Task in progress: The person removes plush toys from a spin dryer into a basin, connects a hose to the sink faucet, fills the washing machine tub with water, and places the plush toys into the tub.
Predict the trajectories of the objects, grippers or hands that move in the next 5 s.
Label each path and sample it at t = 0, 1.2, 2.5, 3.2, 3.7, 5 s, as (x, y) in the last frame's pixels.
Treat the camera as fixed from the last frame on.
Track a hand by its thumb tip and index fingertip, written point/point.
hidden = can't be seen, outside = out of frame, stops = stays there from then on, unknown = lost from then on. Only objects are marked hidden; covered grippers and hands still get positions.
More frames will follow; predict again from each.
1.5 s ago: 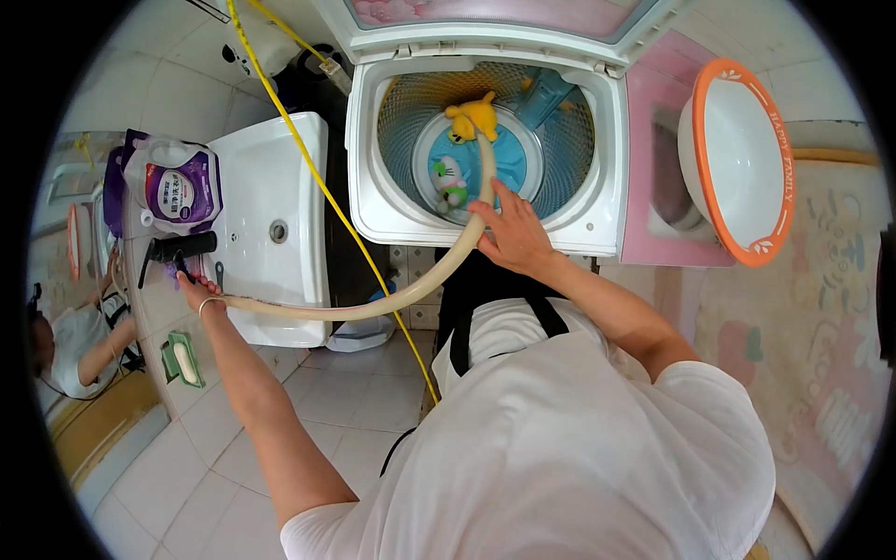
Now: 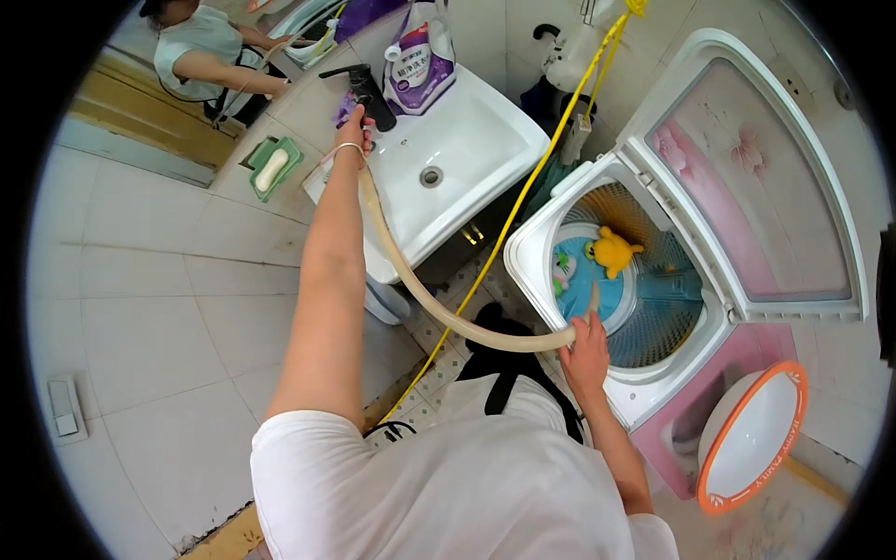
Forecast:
beige flexible hose: (456, 325) (480, 326) stops
right hand: (564, 343)/(577, 320) (570, 357)/(597, 342) (573, 355)/(592, 344) (572, 350)/(592, 343) (572, 350)/(591, 344) (571, 357)/(584, 330)

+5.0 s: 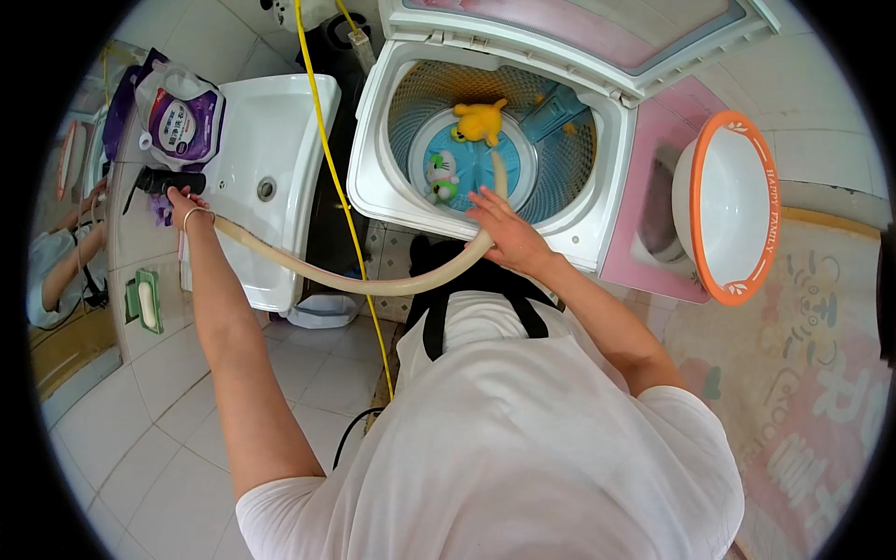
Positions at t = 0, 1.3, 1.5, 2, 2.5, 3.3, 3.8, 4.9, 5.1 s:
right hand: (481, 248)/(473, 215) (483, 249)/(468, 223) (483, 249)/(467, 224) (481, 248)/(464, 224) (478, 248)/(473, 230) (474, 246)/(473, 226) (474, 245)/(462, 213) (471, 243)/(465, 198) (472, 245)/(465, 197)

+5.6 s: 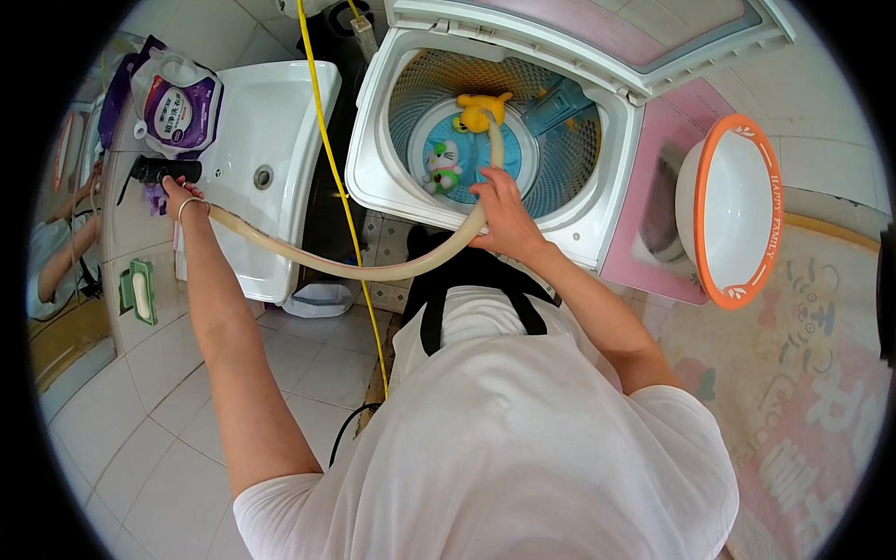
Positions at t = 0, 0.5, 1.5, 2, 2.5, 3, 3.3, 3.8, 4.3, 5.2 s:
beige flexible hose: (378, 273) (375, 274) (369, 253) stops

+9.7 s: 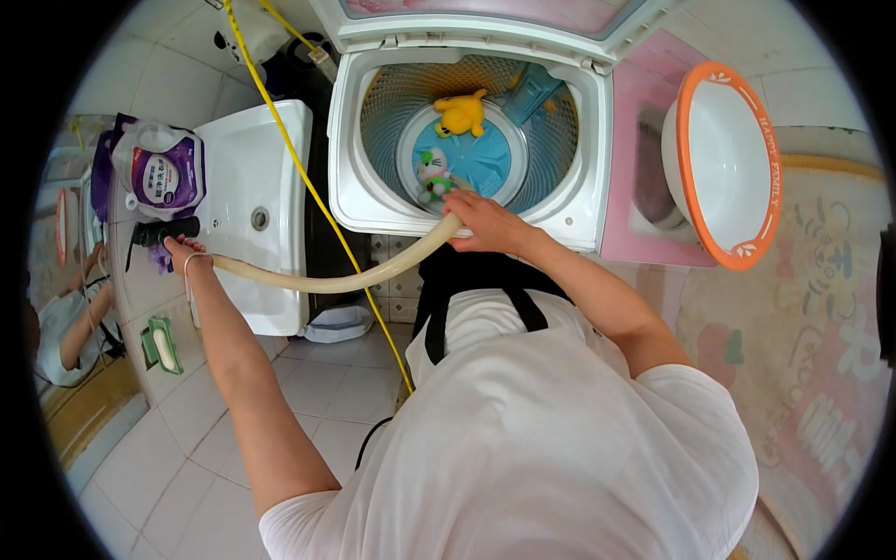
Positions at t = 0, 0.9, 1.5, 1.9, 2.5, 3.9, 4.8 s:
right hand: (454, 240)/(453, 214) (454, 241)/(449, 213) (453, 241)/(450, 214) (453, 242)/(449, 216) (452, 241)/(448, 214) (454, 240)/(446, 208) (455, 237)/(441, 200)

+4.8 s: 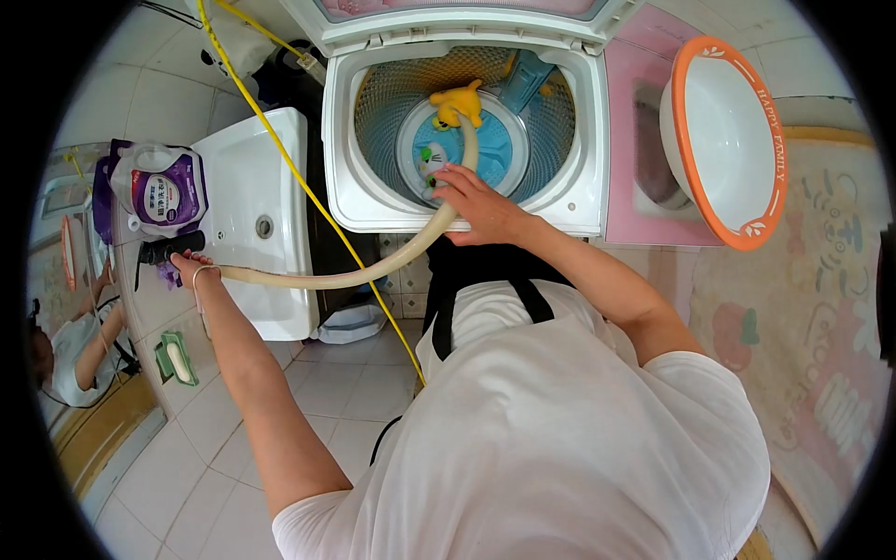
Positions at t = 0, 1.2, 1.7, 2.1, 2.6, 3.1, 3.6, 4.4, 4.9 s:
right hand: (455, 231)/(438, 195) (454, 232)/(437, 195) (453, 233)/(435, 196) (452, 232)/(436, 195) (452, 232)/(435, 195) (450, 232)/(435, 195) (451, 233)/(435, 196) (454, 234)/(438, 193) (598, 223)/(603, 205)

